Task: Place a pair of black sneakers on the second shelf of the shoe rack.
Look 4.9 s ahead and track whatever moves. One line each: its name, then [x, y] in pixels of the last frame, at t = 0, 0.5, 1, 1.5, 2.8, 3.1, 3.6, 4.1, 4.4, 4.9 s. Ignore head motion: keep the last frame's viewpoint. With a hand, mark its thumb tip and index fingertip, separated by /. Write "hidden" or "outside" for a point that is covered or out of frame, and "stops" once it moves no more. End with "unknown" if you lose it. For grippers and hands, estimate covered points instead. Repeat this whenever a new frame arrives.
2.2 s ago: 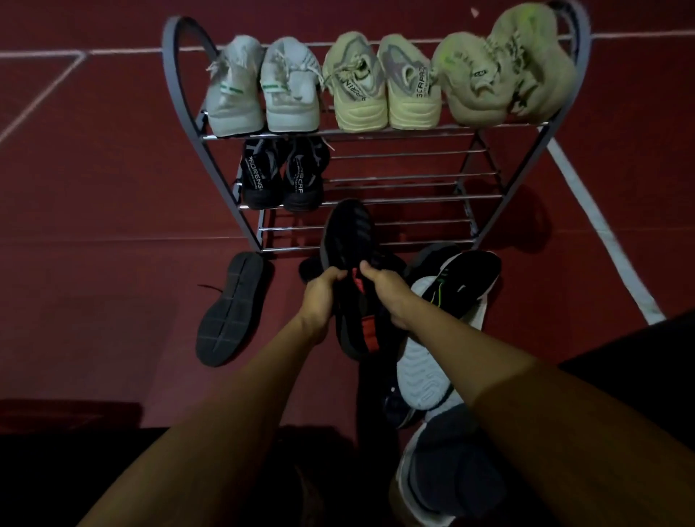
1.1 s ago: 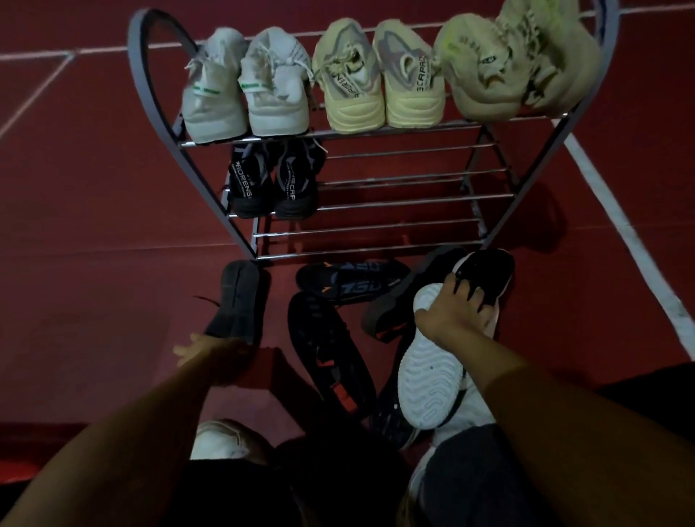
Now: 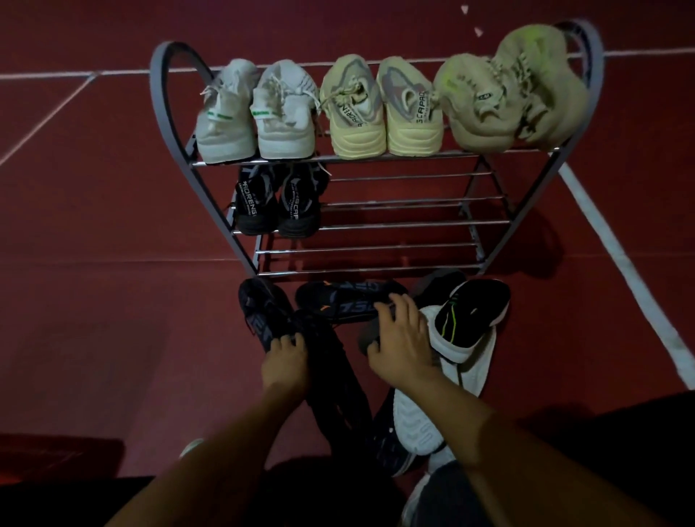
black sneaker with blue lettering: [271, 319] [319, 283] [348, 288] [336, 292] [386, 308] [409, 283] [407, 273] [424, 209] [450, 205] [408, 196]
black sneaker with blue lettering: [350, 300] [350, 300] hidden hidden [341, 272] [298, 284] [351, 248] [371, 214] [359, 208] [362, 204]
left hand: [303, 365]/[294, 335] [267, 245]/[293, 256] [291, 236]/[297, 212] [362, 314]/[352, 298] [314, 257]/[309, 260] [240, 238]/[252, 245] [376, 254]/[362, 256] [369, 223]/[359, 232] [364, 216]/[343, 232] [390, 242]/[359, 229]
right hand: [376, 344]/[380, 306] [427, 296]/[379, 325] [373, 338]/[364, 349] [352, 338]/[353, 351] [385, 309]/[381, 316] [410, 306]/[402, 300] [414, 285]/[388, 283] [417, 205]/[412, 206] [446, 204]/[463, 211] [397, 213]/[422, 204]

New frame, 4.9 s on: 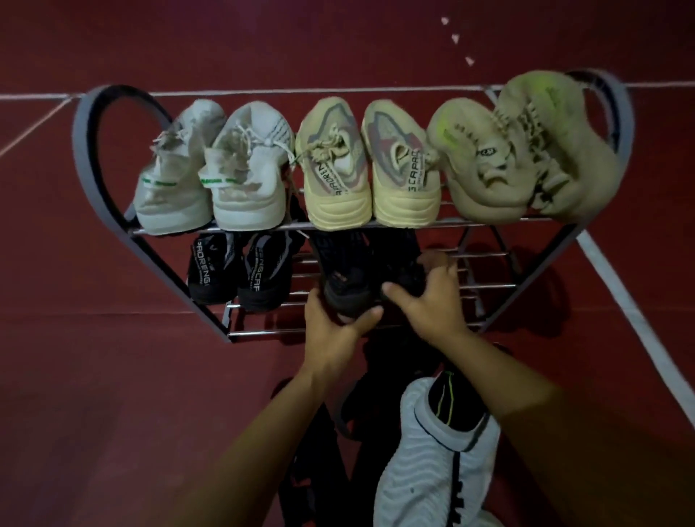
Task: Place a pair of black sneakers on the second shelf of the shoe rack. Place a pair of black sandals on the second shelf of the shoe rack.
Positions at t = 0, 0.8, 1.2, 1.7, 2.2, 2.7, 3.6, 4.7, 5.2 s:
black sandal with red heel strip: [307, 462] [307, 462] [307, 462] [294, 500] [215, 518] [237, 490] [357, 428] [478, 258] [465, 264]
black sandal with red heel strip: [375, 391] [398, 390] [358, 428] [331, 460] [292, 492] [297, 474] [574, 322] [538, 250] [525, 247]
black sneaker with green accents: [462, 404] [462, 404] [473, 391] [452, 373] stops
left hand: [376, 315]/[340, 295] [389, 438]/[360, 419] [325, 421]/[342, 432] [263, 471]/[269, 494] [235, 520]/[244, 524] [236, 522]/[251, 516] [340, 430]/[353, 452] [507, 262]/[485, 269] [459, 293]/[459, 301]
right hand: [384, 284]/[413, 268] [438, 323]/[443, 299] [403, 405]/[426, 430] [368, 470]/[372, 453] [293, 498]/[314, 473] [296, 497]/[321, 472] [615, 292]/[603, 316] [524, 267]/[560, 261] [514, 261]/[531, 261]

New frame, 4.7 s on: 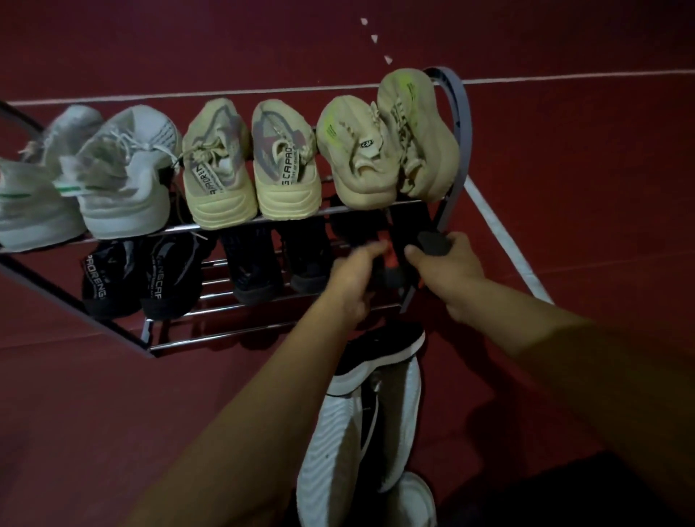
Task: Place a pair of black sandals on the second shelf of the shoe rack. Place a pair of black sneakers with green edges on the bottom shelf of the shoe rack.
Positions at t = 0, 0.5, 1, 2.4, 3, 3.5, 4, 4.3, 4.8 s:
black sneaker with green accents: [377, 354] [377, 354] [377, 354] [382, 384] [362, 394] [345, 403] [227, 464] [238, 455] [228, 386]
black sneaker with green accents: outside outside outside outside outside outside outside [295, 452] [309, 393]
white canvas shoe: [331, 456] [331, 456] [331, 456] [299, 448] [262, 431] [259, 432] [266, 460] stops
left hand: [392, 243]/[384, 251] [364, 277]/[367, 284] [372, 258]/[365, 274] [362, 480]/[341, 421] [257, 490]/[251, 494] [272, 505]/[260, 507] [234, 490]/[250, 497] [225, 497]/[234, 490] [217, 426]/[228, 419]
right hand: [408, 246]/[442, 237] [402, 241]/[421, 240] [411, 257]/[420, 259] [360, 412]/[374, 422] unknown

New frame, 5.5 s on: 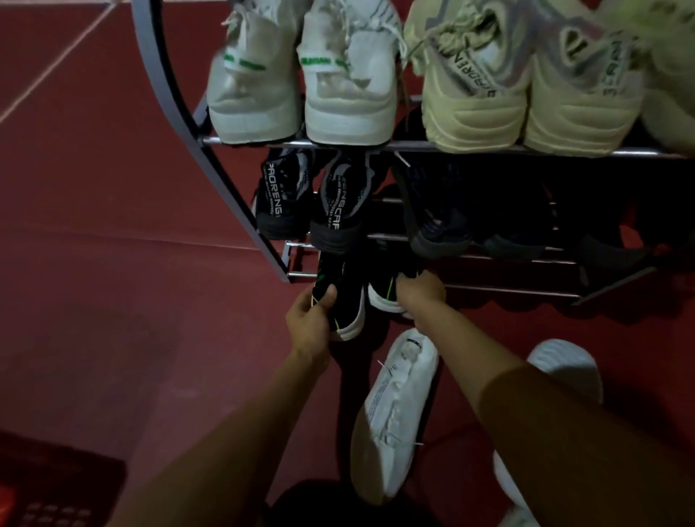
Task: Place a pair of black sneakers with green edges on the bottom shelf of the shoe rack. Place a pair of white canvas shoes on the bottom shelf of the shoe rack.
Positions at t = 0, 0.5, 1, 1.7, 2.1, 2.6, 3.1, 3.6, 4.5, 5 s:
black sneaker with green accents: [341, 293] [328, 274] [311, 270] [307, 264] stops
black sneaker with green accents: [391, 277] [381, 271] [360, 270] stops
white canvas shoe: [393, 415] [393, 415] [393, 415] [393, 415] [399, 403] [394, 416] [391, 412] [395, 422] [326, 382] [355, 437]
white canvas shoe: [559, 386] [559, 386] [559, 386] [559, 386] [541, 415] [473, 395] [467, 402] [465, 381] [453, 411] [484, 368]
left hand: [336, 291]/[336, 288] [327, 268]/[305, 275] [313, 275]/[298, 284] [343, 331]/[330, 348] [411, 448]/[365, 407] [397, 461]/[359, 440] [380, 470]/[357, 456] [391, 466]/[377, 470] [281, 355]/[290, 351] [355, 372]/[366, 362]
right hand: [399, 274]/[410, 276] [358, 294]/[389, 267] [353, 296]/[362, 255] [364, 331]/[371, 284] [521, 404]/[597, 383] [470, 418]/[488, 396] [518, 449]/[517, 465] [498, 394]/[484, 404] [462, 438]/[490, 412] [529, 397]/[520, 414]

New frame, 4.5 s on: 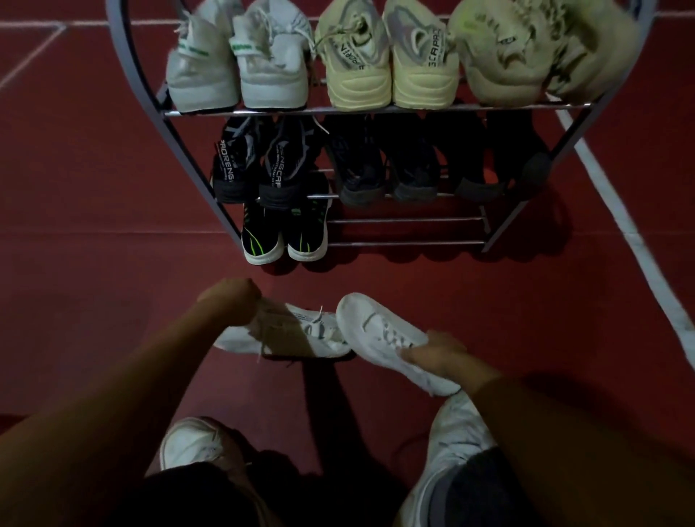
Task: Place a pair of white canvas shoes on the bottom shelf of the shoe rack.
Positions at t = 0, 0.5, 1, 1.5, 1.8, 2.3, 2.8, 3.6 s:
white canvas shoe: [287, 331] [313, 370] [319, 362] [319, 362] [371, 332] [392, 349] [420, 290] [405, 234]
white canvas shoe: [395, 343] [415, 303] [263, 351] [273, 375] [320, 350] [328, 342] [365, 290] [359, 235]
left hand: [244, 304]/[252, 304] [308, 311]/[318, 305] [278, 340]/[275, 347] [280, 389]/[272, 387] [311, 367]/[308, 346] [312, 368]/[310, 378] [346, 324]/[340, 344] [383, 252]/[342, 239]
right hand: [396, 350]/[422, 336] [442, 309]/[440, 327] [304, 347]/[309, 375] [346, 375]/[348, 378] [399, 357]/[403, 357] [404, 379]/[407, 381] [446, 323]/[442, 336] [385, 259]/[408, 252]

